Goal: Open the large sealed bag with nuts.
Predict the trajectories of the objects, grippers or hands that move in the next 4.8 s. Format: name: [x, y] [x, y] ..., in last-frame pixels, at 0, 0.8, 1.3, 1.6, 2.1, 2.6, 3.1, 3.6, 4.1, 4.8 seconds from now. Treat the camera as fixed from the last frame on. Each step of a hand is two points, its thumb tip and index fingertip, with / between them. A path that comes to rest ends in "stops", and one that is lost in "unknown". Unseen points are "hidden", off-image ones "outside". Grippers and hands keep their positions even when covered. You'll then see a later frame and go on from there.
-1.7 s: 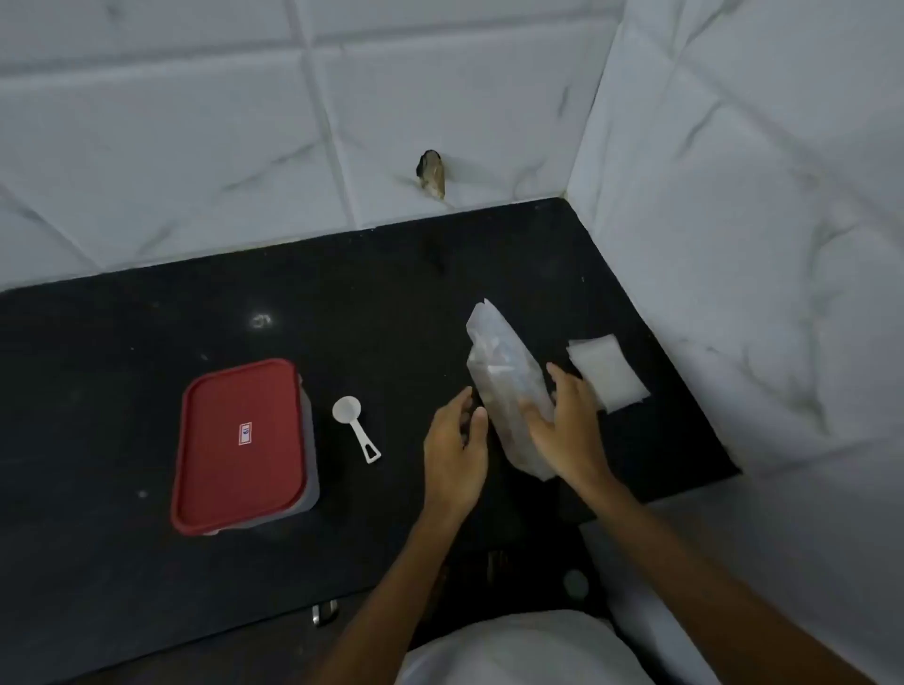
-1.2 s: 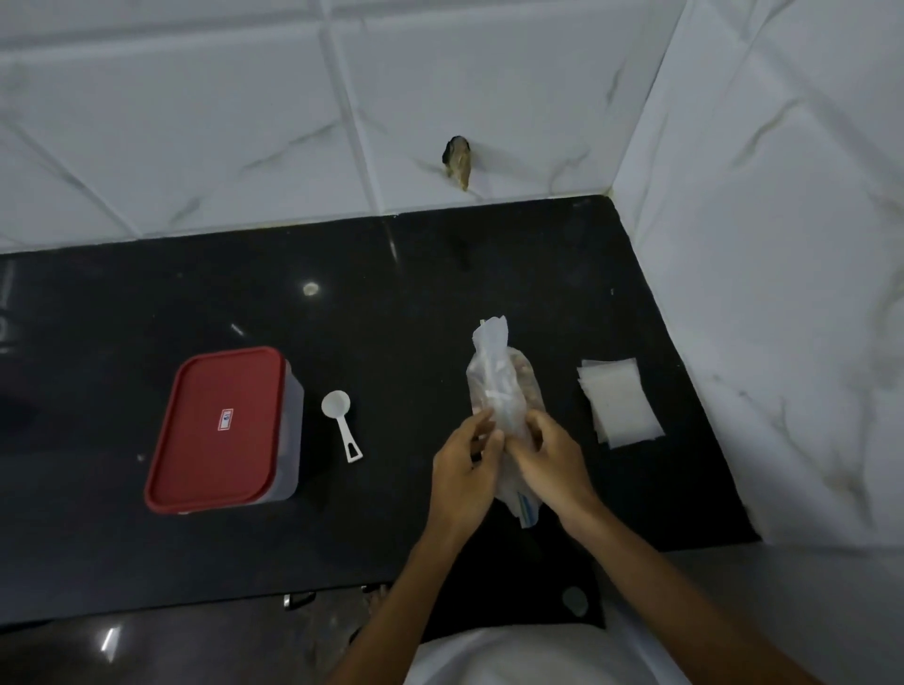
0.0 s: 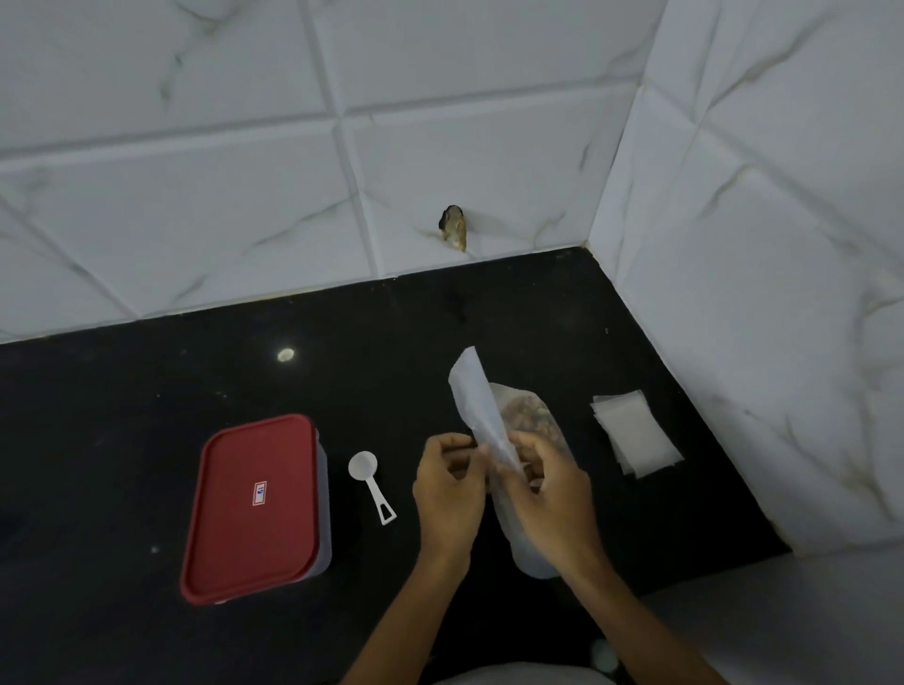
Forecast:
large zip bag of nuts: [516, 445] [500, 435] [495, 445] [495, 446] [498, 455] [505, 458] [499, 426] [489, 429] [468, 434] [483, 453]
left hand: [486, 447]/[478, 439] [478, 431]/[483, 431] [469, 423]/[486, 438] [470, 422]/[491, 436] [465, 414]/[485, 416] [477, 414]/[480, 415] [426, 399]/[428, 399] [412, 401]/[414, 402] [430, 341]/[420, 323] [453, 344]/[449, 380]
right hand: [495, 459]/[505, 442] [483, 445]/[484, 431] [472, 454]/[464, 432] [474, 448]/[479, 424] [471, 437]/[475, 419] [494, 428]/[490, 421] [563, 394]/[563, 380] [584, 403]/[585, 383] [494, 367]/[474, 366] [478, 368]/[477, 357]

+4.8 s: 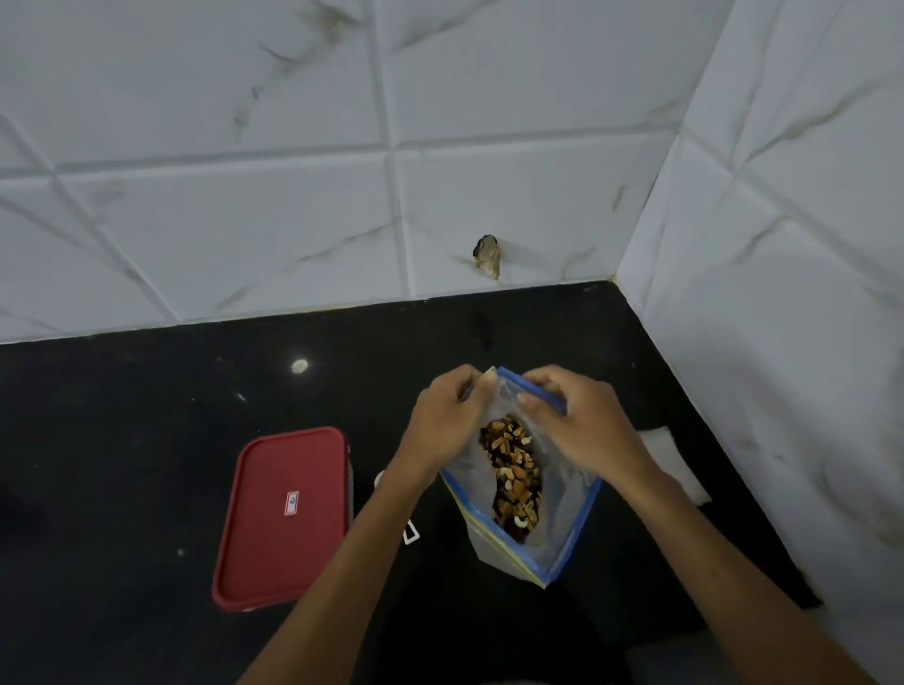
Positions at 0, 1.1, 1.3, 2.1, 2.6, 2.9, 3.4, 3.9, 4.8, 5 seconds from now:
large zip bag of nuts: [517, 480] [511, 476] [507, 475] [504, 485] [505, 480] [495, 483] [499, 484] [506, 482] [516, 479] [514, 479]
left hand: [493, 370]/[486, 404] [467, 426]/[471, 431] [468, 419]/[494, 428] [478, 398]/[485, 394] [477, 391]/[469, 392] [488, 475]/[448, 459] [505, 499]/[480, 465] [460, 514]/[460, 479] [496, 513]/[504, 489] [489, 512]/[506, 486]
right hand: [517, 395]/[516, 384] [549, 424]/[531, 439] [550, 441]/[529, 431] [529, 394]/[517, 401] [526, 394]/[537, 393] [520, 469]/[543, 441] [521, 467]/[529, 480] [564, 513]/[547, 487] [553, 519]/[542, 494] [555, 517]/[534, 494]

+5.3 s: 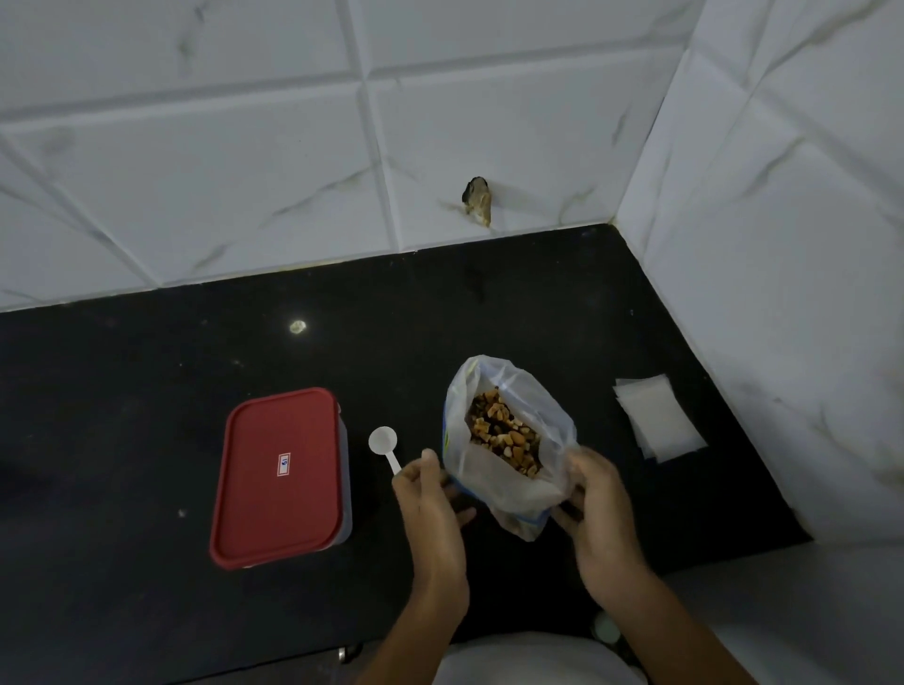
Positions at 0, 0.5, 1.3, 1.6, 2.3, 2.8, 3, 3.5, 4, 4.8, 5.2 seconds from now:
large zip bag of nuts: [508, 445] [503, 440] [512, 462] [513, 460] [510, 463] [511, 464] [515, 463] [515, 461] [520, 453] [524, 441] [525, 452]
left hand: [428, 455]/[436, 457] [458, 464]/[472, 459] [489, 433]/[449, 397] [465, 400]/[467, 386] [454, 386]/[472, 392] [495, 377]/[496, 411] [497, 375]/[496, 397] [485, 457]/[468, 446] [481, 466]/[479, 462] [513, 506]/[520, 475] [487, 494]/[486, 480]
right hand: [564, 451]/[554, 447] [559, 449]/[552, 444] [537, 449]/[556, 411] [523, 438]/[532, 398] [525, 382]/[524, 378] [523, 393]/[515, 404] [520, 383]/[529, 381] [556, 461]/[561, 445] [562, 458]/[547, 446] [555, 504]/[542, 474] [568, 502]/[565, 484]

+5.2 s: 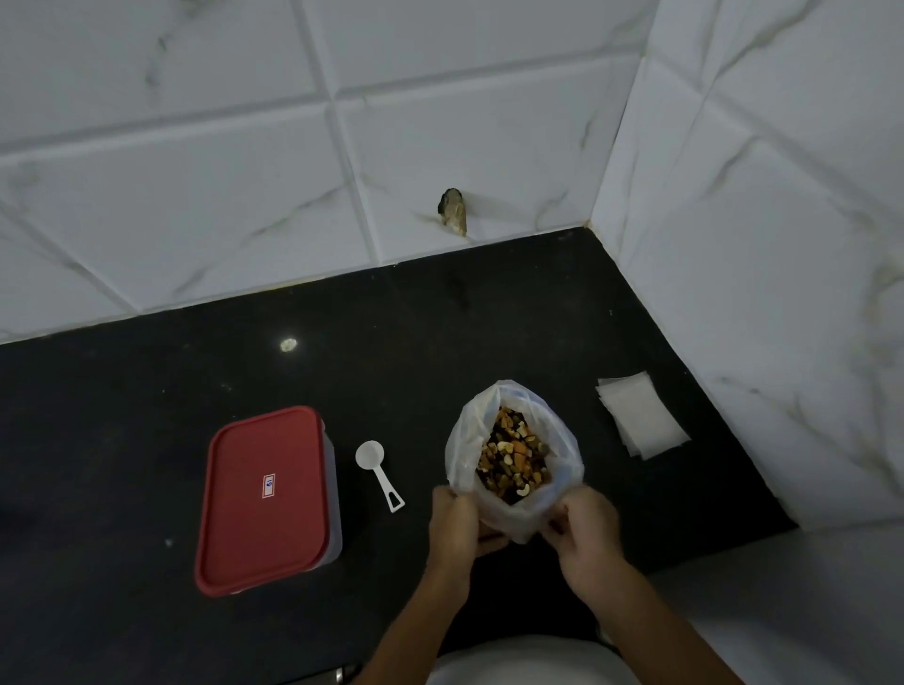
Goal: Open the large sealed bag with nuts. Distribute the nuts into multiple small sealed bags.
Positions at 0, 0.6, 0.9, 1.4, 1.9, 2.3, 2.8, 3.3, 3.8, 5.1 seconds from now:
small clear zip bag: [644, 414] [644, 414] [644, 414] [644, 414] [644, 414] [644, 414] [644, 414] [642, 410] [646, 410] [375, 455]
left hand: [475, 502]/[474, 488] [454, 442]/[465, 442] [453, 457]/[462, 448] [472, 397]/[482, 410] [474, 396]/[468, 405] [457, 433]/[462, 431] [547, 417]/[549, 406] [619, 433]/[606, 422] [631, 425]/[617, 411] [376, 460]/[383, 465]
right hand: [556, 505]/[554, 487] [562, 420]/[553, 426] [548, 431]/[549, 431] [524, 391]/[513, 399] [528, 393]/[539, 396] [551, 433]/[541, 428] [618, 434]/[614, 423] [649, 434]/[668, 409] [661, 428]/[672, 405] [387, 489]/[389, 481]

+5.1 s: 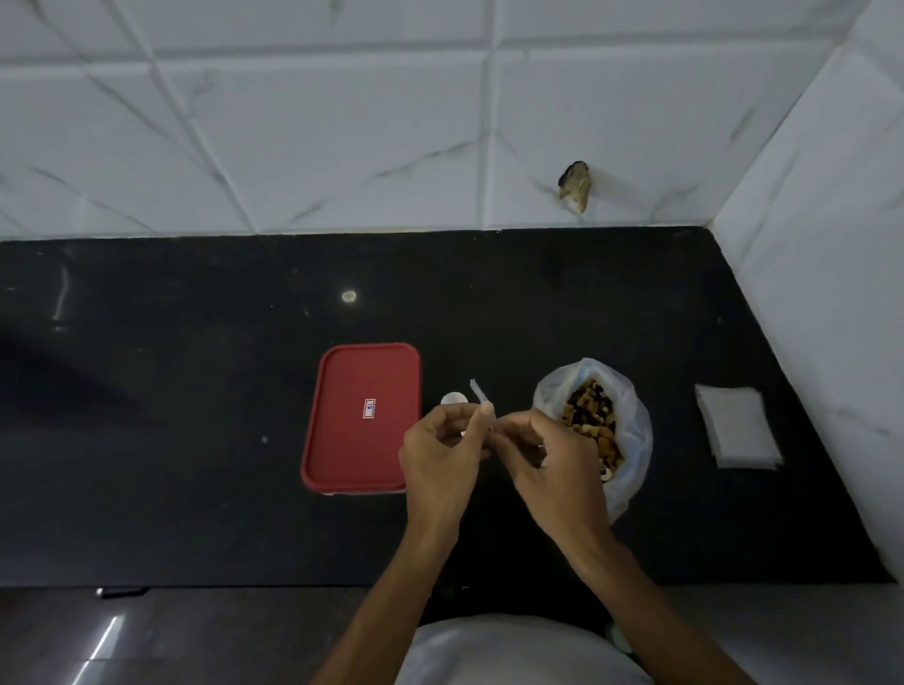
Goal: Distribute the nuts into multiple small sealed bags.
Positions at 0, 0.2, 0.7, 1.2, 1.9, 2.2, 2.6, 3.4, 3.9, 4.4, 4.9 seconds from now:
white measuring spoon: [455, 404] [455, 404] [455, 404] [455, 404] [455, 404] [455, 404] [455, 404] [455, 404] [455, 404] [531, 410] [613, 416]
small clear zip bag: [482, 401] [474, 402] [470, 403] [499, 417] [519, 408] [528, 410] [532, 423] [517, 418] [461, 395] [451, 399] [519, 419]
left hand: [484, 406]/[488, 412] [469, 406]/[477, 413] [486, 420]/[492, 413] [494, 418]/[490, 406] [493, 380]/[525, 375] [496, 382]/[512, 375] [488, 385]/[511, 397] [480, 382]/[522, 402] [423, 362]/[457, 376] [433, 370]/[465, 381] [495, 394]/[533, 405]
right hand: [492, 435]/[493, 428] [478, 440]/[480, 432] [492, 423]/[487, 417] [526, 413]/[527, 426] [547, 396]/[552, 403] [550, 402]/[549, 396] [558, 429]/[540, 436] [530, 404]/[527, 411] [484, 412]/[487, 415] [471, 432]/[478, 430] [618, 460]/[620, 439]

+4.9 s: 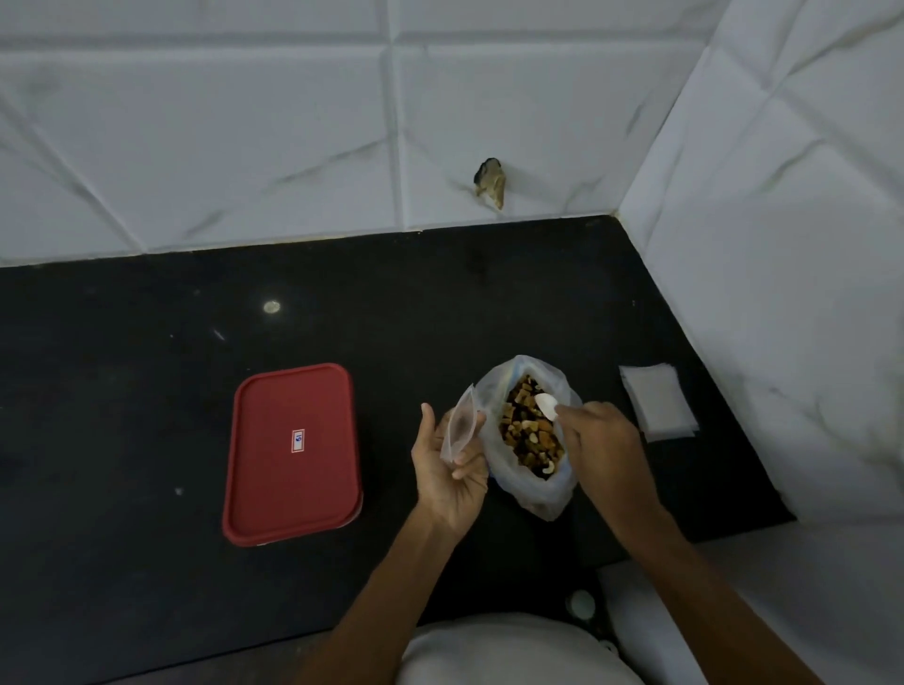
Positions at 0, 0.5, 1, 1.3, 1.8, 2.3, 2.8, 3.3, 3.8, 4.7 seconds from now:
white measuring spoon: [551, 410] [563, 400] [584, 409] [585, 410] [640, 385] [635, 431] [588, 433] [585, 427] [642, 396] [582, 434]
small clear zip bag: [460, 427] [474, 432] [481, 431] [483, 430] [484, 425] [473, 428] [475, 426] [480, 408] [483, 408] [474, 428]
left hand: [434, 405]/[473, 411] [442, 408]/[481, 415] [448, 405]/[488, 412] [450, 404]/[490, 413] [453, 401]/[489, 410] [446, 402]/[483, 407] [459, 398]/[492, 408] [464, 385]/[506, 401] [463, 386]/[507, 395] [455, 409]/[485, 417]
right hand: [559, 451]/[560, 431] [546, 432]/[543, 424] [560, 421]/[550, 421] [562, 421]/[551, 418] [595, 405]/[577, 401] [544, 416]/[534, 418] [529, 410]/[519, 408] [525, 415]/[506, 412] [557, 402]/[549, 382] [544, 433]/[537, 433]

